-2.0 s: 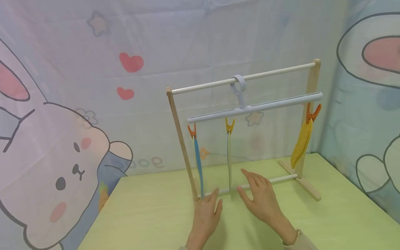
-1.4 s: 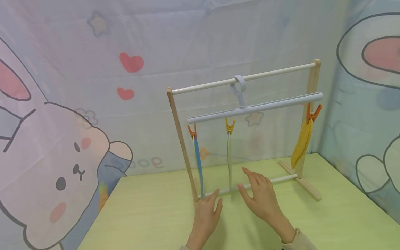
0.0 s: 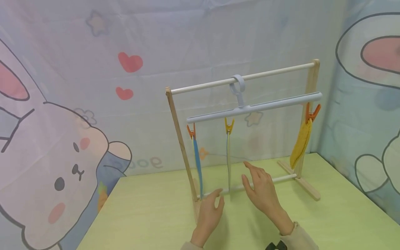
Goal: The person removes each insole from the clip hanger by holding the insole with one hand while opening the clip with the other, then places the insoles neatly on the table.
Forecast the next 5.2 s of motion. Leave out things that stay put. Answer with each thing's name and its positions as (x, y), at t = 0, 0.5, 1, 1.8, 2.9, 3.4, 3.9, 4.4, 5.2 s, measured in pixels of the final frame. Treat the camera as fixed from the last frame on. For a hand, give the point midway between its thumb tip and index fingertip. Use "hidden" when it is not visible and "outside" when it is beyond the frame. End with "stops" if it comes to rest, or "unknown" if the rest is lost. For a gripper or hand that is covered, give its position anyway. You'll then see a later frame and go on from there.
left hand: (220, 189) (220, 188) (221, 186) (224, 181) (225, 178) stops
right hand: (239, 167) (239, 166) (239, 163) (241, 156) (239, 151) (239, 149) (239, 147) (239, 144) (236, 138)

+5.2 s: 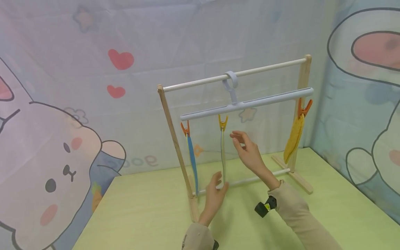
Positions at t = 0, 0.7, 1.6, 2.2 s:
right hand: (230, 135) (228, 132) (227, 127) (226, 124)

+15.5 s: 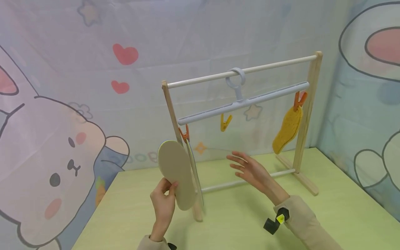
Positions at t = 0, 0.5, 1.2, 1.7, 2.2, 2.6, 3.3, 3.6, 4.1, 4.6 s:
beige insole: (177, 174) (170, 174) (174, 191) (173, 195) (176, 200) (177, 202) (180, 206) (180, 207) stops
left hand: (178, 179) (171, 177) (171, 185) (170, 187) (172, 189) (173, 192) (176, 196) stops
right hand: (233, 152) (234, 156) (235, 161) (235, 162) (237, 162) (238, 164) (237, 166) stops

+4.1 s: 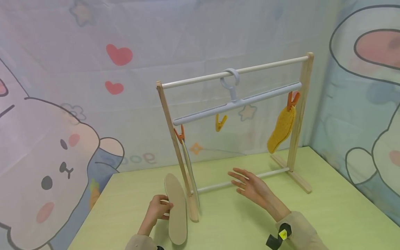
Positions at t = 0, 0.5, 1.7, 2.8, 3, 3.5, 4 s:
beige insole: (177, 209) (177, 210) (176, 214) (176, 217) stops
left hand: (173, 199) (172, 200) (169, 202) (167, 205) (167, 205) (166, 203) (170, 195)

